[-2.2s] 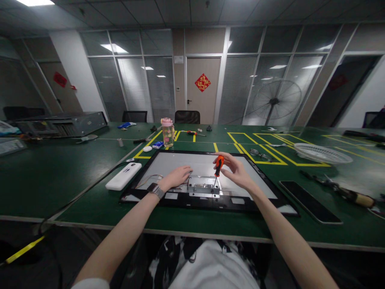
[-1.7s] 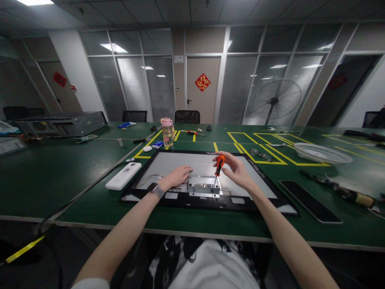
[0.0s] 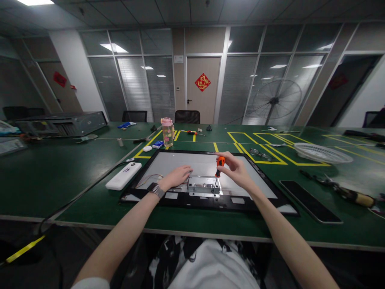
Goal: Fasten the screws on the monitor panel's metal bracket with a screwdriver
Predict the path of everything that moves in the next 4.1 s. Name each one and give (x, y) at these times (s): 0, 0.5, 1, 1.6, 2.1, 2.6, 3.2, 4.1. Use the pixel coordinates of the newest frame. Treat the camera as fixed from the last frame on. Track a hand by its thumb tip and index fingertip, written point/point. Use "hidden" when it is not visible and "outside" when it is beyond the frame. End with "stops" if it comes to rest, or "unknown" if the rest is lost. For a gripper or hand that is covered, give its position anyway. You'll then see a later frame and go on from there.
orange and black screwdriver: (219, 169) (218, 169) (218, 169) (220, 165) (210, 170) (210, 170) (201, 170) (200, 169)
right hand: (218, 166)/(215, 155) (219, 166)/(215, 154) (218, 168)/(215, 154) (221, 160)/(224, 150) (212, 166)/(216, 159) (211, 166)/(215, 160) (205, 169)/(200, 156) (206, 157)/(200, 155)

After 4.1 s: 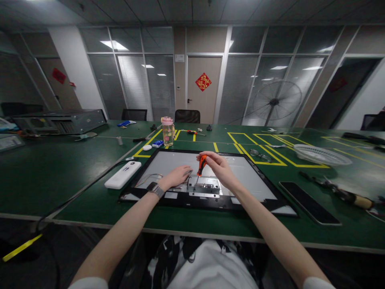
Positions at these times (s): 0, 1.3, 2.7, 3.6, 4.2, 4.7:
right hand: (206, 157)/(200, 155) (202, 162)/(199, 154) (199, 167)/(197, 158) stops

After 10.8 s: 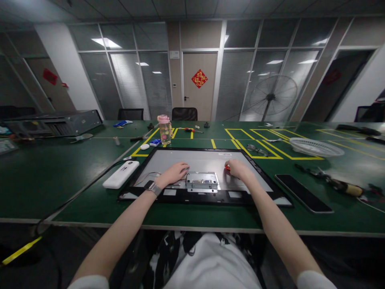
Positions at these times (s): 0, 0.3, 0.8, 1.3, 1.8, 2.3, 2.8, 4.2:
left hand: (187, 170)/(191, 168) (191, 180)/(191, 171) (189, 187)/(192, 171) (190, 178)/(192, 166) (190, 179)/(192, 166) (189, 186)/(194, 170) (189, 187)/(194, 172) (193, 186)/(201, 176)
right hand: (230, 171)/(225, 169) (218, 185)/(208, 167) (217, 186)/(209, 169) (215, 177)/(210, 167) (214, 179)/(208, 168) (217, 186)/(209, 169) (217, 188)/(209, 171) (212, 185)/(203, 177)

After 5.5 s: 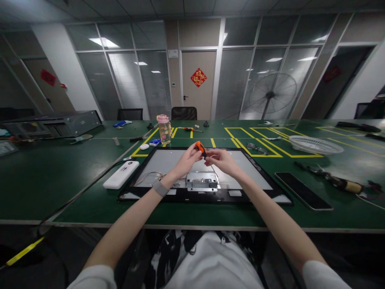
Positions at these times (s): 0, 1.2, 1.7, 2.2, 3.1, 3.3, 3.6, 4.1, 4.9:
orange and black screwdriver: (202, 151) (206, 165) (210, 166) (212, 166) (200, 157) (201, 157) (202, 158) (204, 161) (205, 161)
left hand: (202, 151)/(202, 143) (208, 158)/(204, 148) (212, 163)/(211, 152) (213, 165)/(215, 153) (201, 152)/(198, 141) (202, 153)/(199, 142) (203, 154)/(201, 143) (205, 155)/(203, 144) (205, 156)/(204, 146)
right hand: (204, 158)/(200, 156) (214, 168)/(210, 164) (213, 168)/(211, 163) (215, 167)/(212, 165) (222, 189)/(211, 187) stops

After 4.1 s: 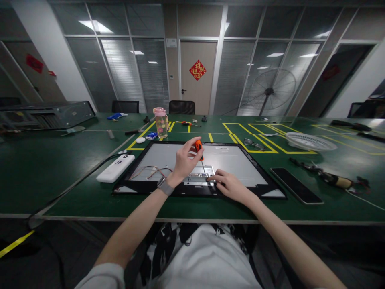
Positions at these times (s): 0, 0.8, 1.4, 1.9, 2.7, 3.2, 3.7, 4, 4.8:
orange and black screwdriver: (201, 155) (202, 156) (206, 159) (205, 158) (208, 161) (207, 161) (203, 160) stops
left hand: (202, 150)/(200, 139) (203, 151)/(202, 140) (208, 156)/(208, 145) (207, 155)/(207, 143) (210, 159)/(212, 147) (211, 153)/(214, 150) (203, 147)/(207, 146) (204, 150)/(207, 147) (204, 151)/(206, 148)
right hand: (218, 182)/(207, 181) (219, 182)/(207, 180) (226, 174)/(217, 172) (227, 174)/(218, 171) (224, 176)/(217, 171) (215, 161)/(212, 155) (214, 160)/(213, 154) (213, 165)/(211, 159) (218, 162)/(218, 155)

